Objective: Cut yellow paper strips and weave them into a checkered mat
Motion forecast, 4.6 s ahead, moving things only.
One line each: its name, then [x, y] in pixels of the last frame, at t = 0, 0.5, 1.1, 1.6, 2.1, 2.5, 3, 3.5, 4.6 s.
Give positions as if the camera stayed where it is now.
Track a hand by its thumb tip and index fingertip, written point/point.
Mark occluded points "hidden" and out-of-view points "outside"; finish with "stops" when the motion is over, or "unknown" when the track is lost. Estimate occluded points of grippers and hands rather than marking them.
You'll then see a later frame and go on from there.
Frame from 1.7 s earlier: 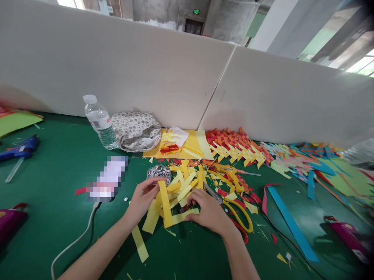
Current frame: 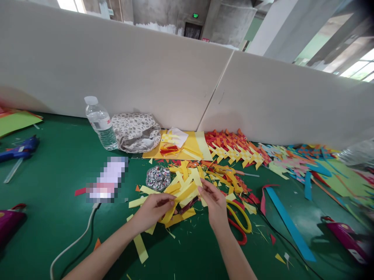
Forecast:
golden yellow paper strip: [174, 203] [175, 203] [173, 207] [167, 212] [172, 212] [172, 215] [168, 211] [169, 216] [172, 219]
pale yellow paper strip: [199, 188] [202, 188] [194, 192] [177, 199] [179, 200] [179, 197] [178, 196] [177, 196] [180, 201]
left hand: [177, 202]/[181, 200] [175, 202]/[180, 200] [175, 204]/[179, 207] [175, 198]/[174, 202] [177, 205]/[178, 207] [176, 202]/[178, 193] [173, 194]/[176, 193] [177, 203]/[178, 190] [177, 202]/[177, 202]
right hand: [200, 188]/[200, 180] [201, 190]/[201, 181] [195, 192]/[194, 179] [184, 207]/[181, 186] [181, 207]/[180, 195] [188, 199]/[185, 196] [187, 203]/[181, 200] [182, 199]/[183, 205] [183, 198]/[182, 204]

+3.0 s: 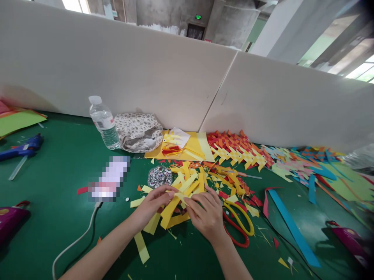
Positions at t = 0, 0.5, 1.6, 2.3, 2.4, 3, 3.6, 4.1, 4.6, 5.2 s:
golden yellow paper strip: [169, 212] [170, 216] [174, 219] [153, 191] [155, 191] [160, 193] [168, 192] [164, 192] [164, 192] [166, 194]
pale yellow paper strip: [181, 196] [178, 196] [182, 202] [164, 165] [164, 166] [171, 169] [174, 170] [169, 165] [169, 165] [173, 169]
pale yellow paper strip: hidden hidden hidden [157, 206] [159, 207] [199, 196] [195, 179] [188, 186] [186, 190] [185, 198]
left hand: [175, 194]/[177, 193] [179, 204]/[180, 191] [179, 203]/[178, 203] [150, 174]/[149, 173] [151, 174]/[150, 175] [155, 176]/[154, 179] [158, 178]/[157, 178] [156, 176]/[156, 179] [155, 176]/[156, 180] [158, 178]/[158, 178]
right hand: [189, 204]/[183, 200] [184, 200]/[185, 205] [185, 199]/[184, 205] [158, 222]/[147, 214] [161, 220]/[151, 214] [202, 188]/[200, 187] [202, 191]/[201, 179] [184, 198]/[184, 187] [182, 199]/[194, 185] [178, 202]/[191, 185]

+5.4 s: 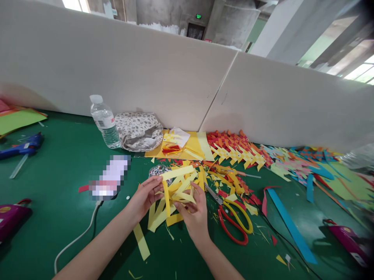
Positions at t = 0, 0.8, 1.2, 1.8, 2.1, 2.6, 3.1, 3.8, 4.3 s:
golden yellow paper strip: [167, 198] [169, 199] [169, 200] [171, 200] [172, 203] [174, 209] [176, 212] [174, 212] [177, 211]
pale yellow paper strip: [178, 173] [179, 175] [180, 175] [180, 175] [182, 179] [188, 185] [189, 192] [187, 186] [189, 188]
pale yellow paper strip: [184, 198] [184, 196] [188, 195] [188, 196] [191, 195] [184, 202] [185, 204] [187, 193] [192, 193]
left hand: [161, 179]/[161, 179] [163, 180]/[165, 181] [163, 180]/[165, 181] [163, 181]/[165, 181] [167, 184]/[169, 185] [172, 188]/[173, 188] [175, 192]/[174, 195] [172, 188]/[171, 191] [174, 190]/[173, 194]
right hand: [177, 202]/[191, 184] [180, 199]/[186, 184] [183, 195]/[183, 194] [183, 194]/[184, 194] [185, 192]/[187, 193] [189, 189]/[186, 188] [187, 193]/[189, 191] [182, 196]/[184, 187] [181, 195]/[182, 189]

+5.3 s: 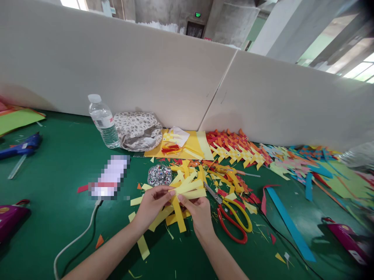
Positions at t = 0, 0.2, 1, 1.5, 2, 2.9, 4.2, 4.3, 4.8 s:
golden yellow paper strip: [179, 213] [180, 212] [182, 207] [182, 190] [174, 173] [180, 187] [181, 182] [183, 185] [182, 186]
pale yellow paper strip: [188, 186] [186, 183] [178, 185] [164, 176] [151, 169] [158, 173] stops
pale yellow paper strip: [192, 194] [192, 193] [185, 185] [170, 176] [158, 167] [165, 173] [162, 172] [164, 173] [165, 174]
pale yellow paper strip: hidden hidden hidden [164, 214] [164, 214] [156, 221] [207, 179] [206, 180] [190, 180]
left hand: [175, 192]/[176, 191] [175, 191]/[175, 192] [179, 203]/[173, 196] [173, 192]/[172, 188] [163, 181]/[160, 178] [171, 191]/[172, 182] [170, 187]/[169, 181] [171, 189]/[169, 182] [172, 190]/[170, 183]
right hand: [180, 196]/[180, 189] [180, 196]/[181, 191] [180, 199]/[186, 187] [196, 188]/[199, 183] [173, 209]/[170, 205] [163, 219]/[161, 222] [209, 184]/[210, 185] [208, 184]/[209, 186] [192, 193]/[195, 193]

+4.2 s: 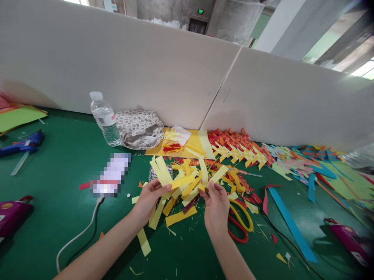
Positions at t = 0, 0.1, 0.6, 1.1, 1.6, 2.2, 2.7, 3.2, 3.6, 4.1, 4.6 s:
golden yellow paper strip: [182, 181] [184, 184] [184, 185] [191, 193] [183, 206] [182, 204] [183, 203] [176, 178] [179, 182] [185, 186] [183, 183]
pale yellow paper strip: [157, 173] [159, 173] [159, 174] [167, 181] [173, 187] [171, 187] [171, 188] [158, 178] [158, 178] [159, 180] [155, 179]
pale yellow paper strip: [164, 170] [166, 171] [167, 173] [173, 181] [179, 187] [177, 187] [176, 188] [162, 174] [162, 176] [164, 178] [160, 177]
pale yellow paper strip: [209, 178] [208, 179] [192, 179] [184, 184] [186, 190] [187, 190] [184, 196] [167, 176] [168, 178] [170, 182] [167, 182]
left hand: [172, 186]/[171, 180] [173, 187]/[171, 181] [173, 189]/[171, 181] [179, 196]/[178, 187] [182, 205]/[183, 189] [180, 204]/[181, 191] [183, 206]/[182, 193] [169, 186]/[168, 178] [174, 189]/[174, 181] [176, 191]/[178, 183] [172, 191]/[167, 196]
right hand: [211, 183]/[212, 185] [210, 184]/[211, 186] [194, 192]/[196, 192] [184, 195]/[192, 183] [185, 198]/[189, 185] [184, 199]/[184, 189] [184, 196]/[185, 197] [170, 212]/[166, 211] [169, 207]/[164, 209] [171, 209]/[164, 206] [172, 210]/[165, 209]

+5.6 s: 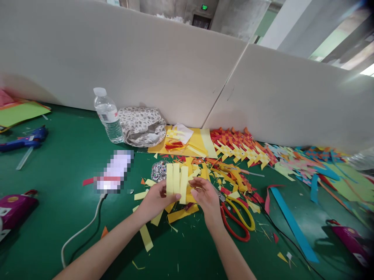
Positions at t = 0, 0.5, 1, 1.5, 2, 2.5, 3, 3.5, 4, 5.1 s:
golden yellow paper strip: [189, 198] [188, 209] [173, 168] [176, 173] [178, 178] [181, 196] [175, 233] [166, 242] [166, 236] [166, 242]
golden yellow paper strip: [183, 213] [183, 213] [183, 213] [179, 218] [208, 181] [205, 193] [222, 199] [201, 204] [191, 235] [197, 220]
pale yellow paper strip: [169, 179] [174, 189] [145, 164] [151, 165] [157, 166] [171, 169] [182, 197] [174, 205] [177, 205] [173, 206]
pale yellow paper strip: [176, 179] [179, 189] [151, 163] [157, 164] [164, 165] [180, 173] [185, 205] [178, 216] stops
pale yellow paper strip: [183, 184] [186, 192] [159, 161] [165, 163] [169, 166] [188, 177] [188, 212] [180, 225] [176, 227] [179, 225]
left hand: [182, 197]/[182, 183] [183, 210]/[187, 191] [165, 175]/[161, 171] [168, 177]/[166, 173] [168, 178]/[165, 170] [175, 187]/[174, 179] [174, 216]/[175, 196] [165, 228]/[172, 205] [176, 237]/[173, 213] [165, 227]/[165, 211]
right hand: [192, 191]/[195, 180] [186, 193]/[192, 181] [185, 201]/[188, 198] [176, 219]/[180, 216] [217, 182]/[220, 182] [208, 183]/[210, 185] [223, 187]/[224, 188] [202, 194]/[202, 193] [192, 218]/[192, 218] [197, 204]/[193, 202]

